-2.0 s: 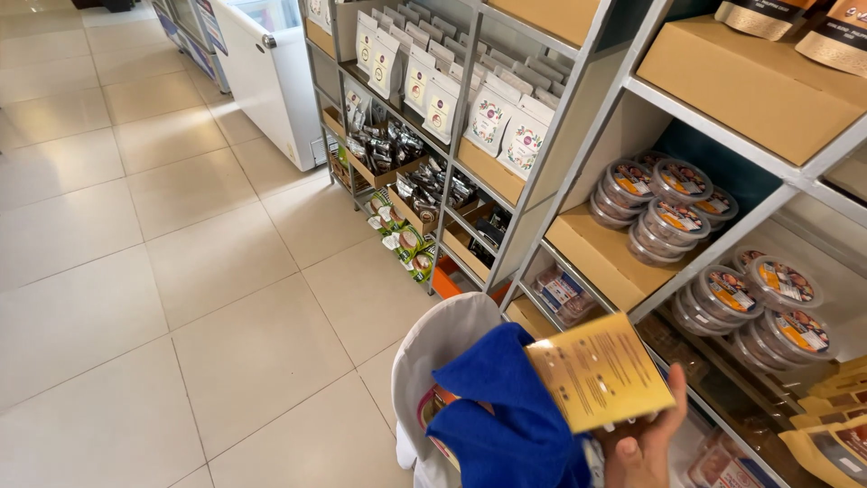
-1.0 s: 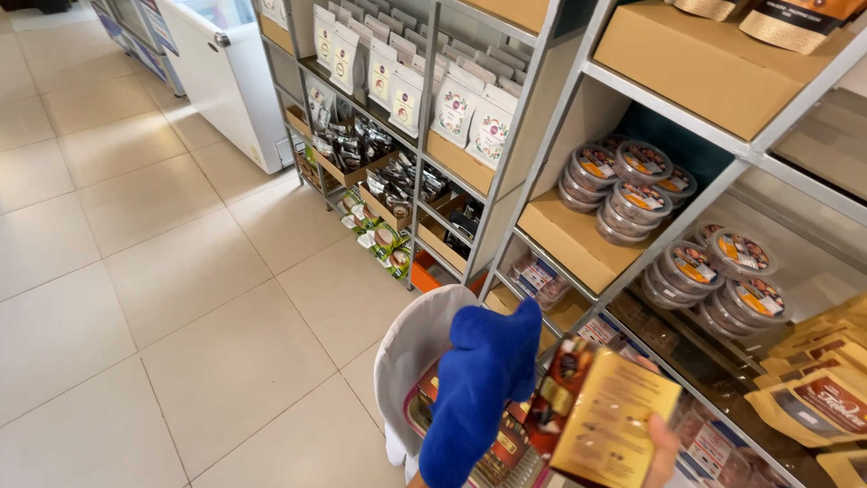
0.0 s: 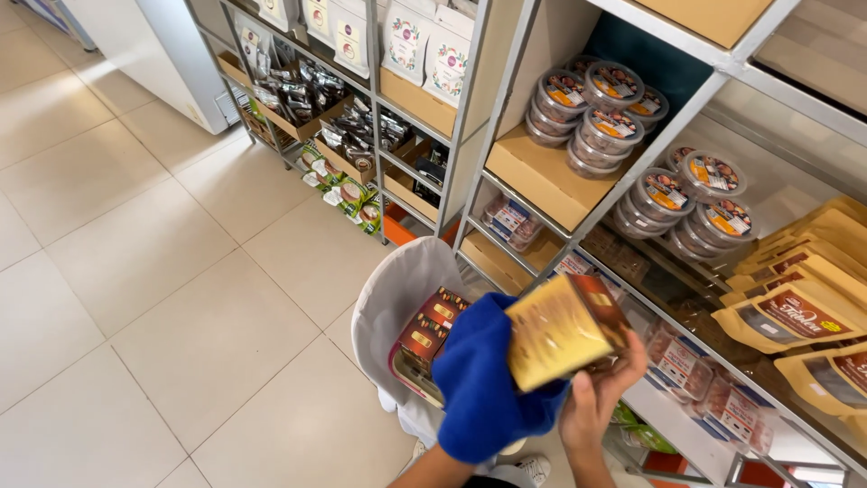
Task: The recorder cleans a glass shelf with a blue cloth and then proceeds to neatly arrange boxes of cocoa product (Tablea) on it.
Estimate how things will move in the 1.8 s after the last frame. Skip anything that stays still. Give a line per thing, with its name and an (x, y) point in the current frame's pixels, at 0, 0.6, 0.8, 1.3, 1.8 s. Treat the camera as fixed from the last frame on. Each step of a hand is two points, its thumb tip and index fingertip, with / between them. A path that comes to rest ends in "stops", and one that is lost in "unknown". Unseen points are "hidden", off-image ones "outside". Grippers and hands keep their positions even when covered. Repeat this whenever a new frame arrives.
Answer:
blue cloth: (485, 380) (444, 382) (430, 411) (310, 432) (326, 425)
red and gold cocoa box: (566, 329) (521, 381) (529, 394) (524, 368) (455, 310)
left hand: (541, 367)/(523, 328) (507, 390)/(472, 326) (480, 426)/(470, 372) (309, 403)/(327, 393) (345, 396)/(344, 366)
right hand: (601, 366)/(656, 338) (539, 421)/(544, 323) (536, 415)/(547, 334) (526, 401)/(531, 339) (446, 327)/(468, 284)

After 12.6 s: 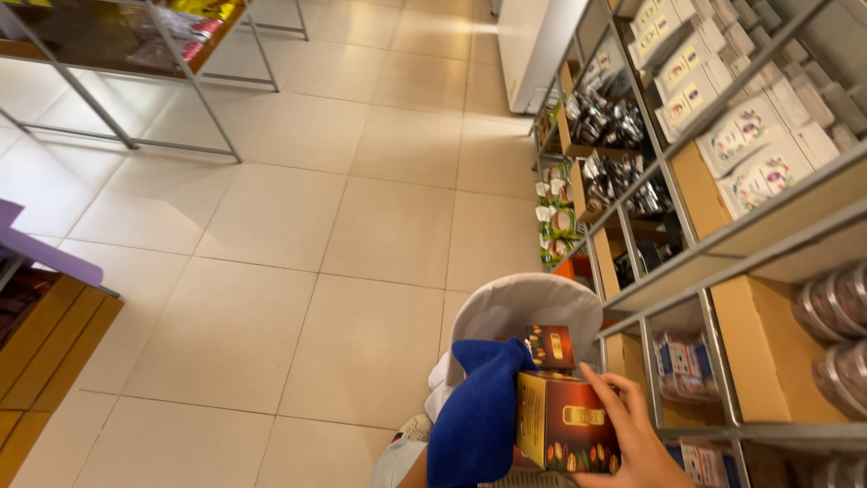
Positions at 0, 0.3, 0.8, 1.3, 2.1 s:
blue cloth: hidden (455, 401) (404, 375) (384, 363) (390, 352)
red and gold cocoa box: (566, 423) (609, 416) (587, 418) (565, 403) (556, 400)
right hand: (572, 474)/(592, 363) (607, 463)/(648, 392) (570, 431)/(627, 414) (540, 401)/(598, 412) (534, 397)/(590, 410)

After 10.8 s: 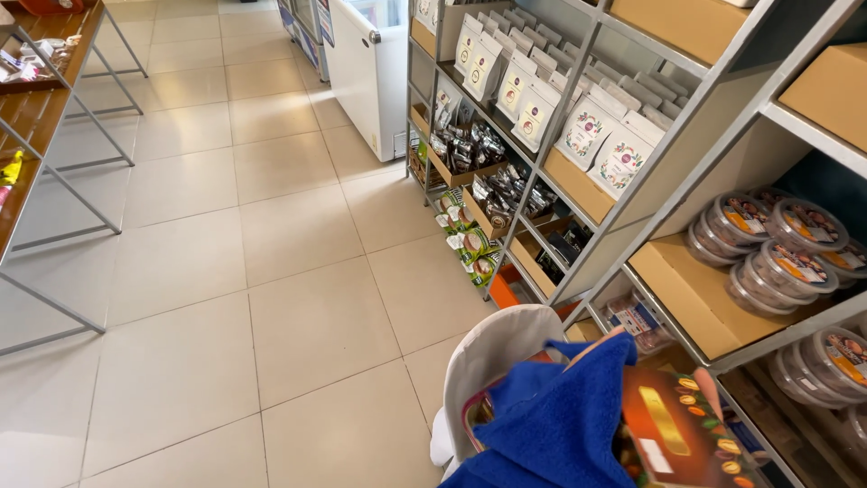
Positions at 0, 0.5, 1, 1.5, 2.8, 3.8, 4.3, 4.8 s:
blue cloth: hidden hidden hidden (442, 399) (457, 421) (492, 403) (549, 464) (640, 451)
red and gold cocoa box: hidden hidden (672, 414) (619, 473) (589, 471) stops

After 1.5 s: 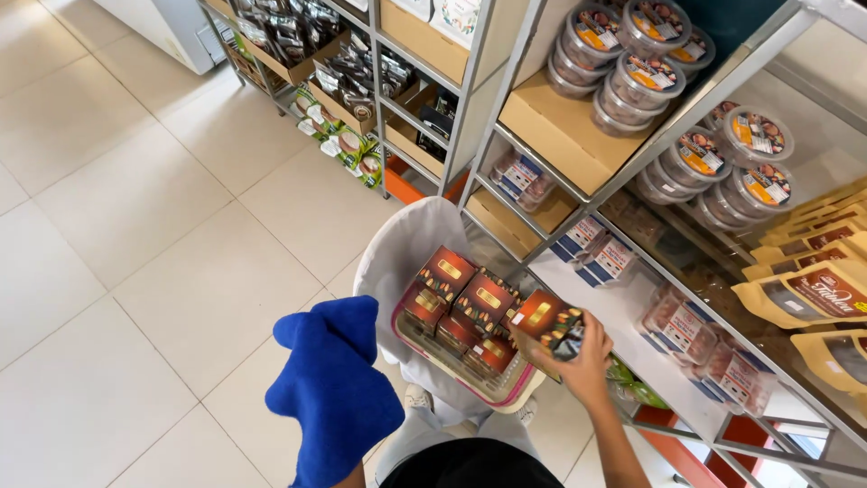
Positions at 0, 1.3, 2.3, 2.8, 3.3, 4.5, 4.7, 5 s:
blue cloth: (333, 386) (365, 393) (390, 371) (482, 360) (558, 323) outside outside outside
red and gold cocoa box: (546, 329) (523, 331) stops
left hand: (366, 429)/(363, 402) (356, 344)/(377, 348) (424, 352)/(410, 311) (440, 361)/(448, 340) (463, 316)/(483, 313) outside outside outside
right hand: (535, 355)/(587, 311) (513, 360)/(548, 317) (527, 353)/(578, 315) (549, 330)/(535, 332) (667, 327)/(646, 316) outside outside unknown

